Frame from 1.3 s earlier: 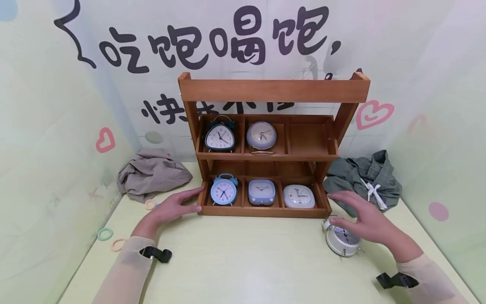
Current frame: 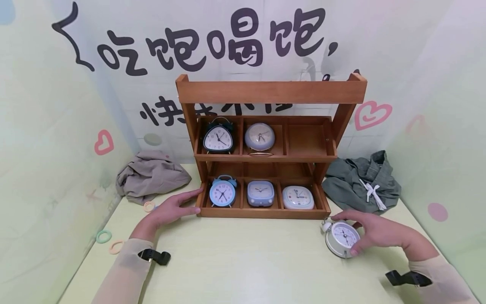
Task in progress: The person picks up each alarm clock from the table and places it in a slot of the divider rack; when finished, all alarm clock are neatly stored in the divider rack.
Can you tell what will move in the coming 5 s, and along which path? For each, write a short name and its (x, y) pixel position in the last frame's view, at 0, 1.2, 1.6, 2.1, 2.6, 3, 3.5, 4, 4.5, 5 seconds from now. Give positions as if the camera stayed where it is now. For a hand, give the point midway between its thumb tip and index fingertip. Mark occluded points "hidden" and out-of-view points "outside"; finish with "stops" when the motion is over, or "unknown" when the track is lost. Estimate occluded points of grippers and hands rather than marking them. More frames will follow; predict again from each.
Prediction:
white twin-bell alarm clock: (342, 237) (341, 239) (338, 223) (331, 175) (318, 139) (311, 134) (306, 134) (305, 134) stops
right hand: (344, 237) (342, 242) (336, 229) (331, 181) (317, 142) (310, 136) (305, 136) stops

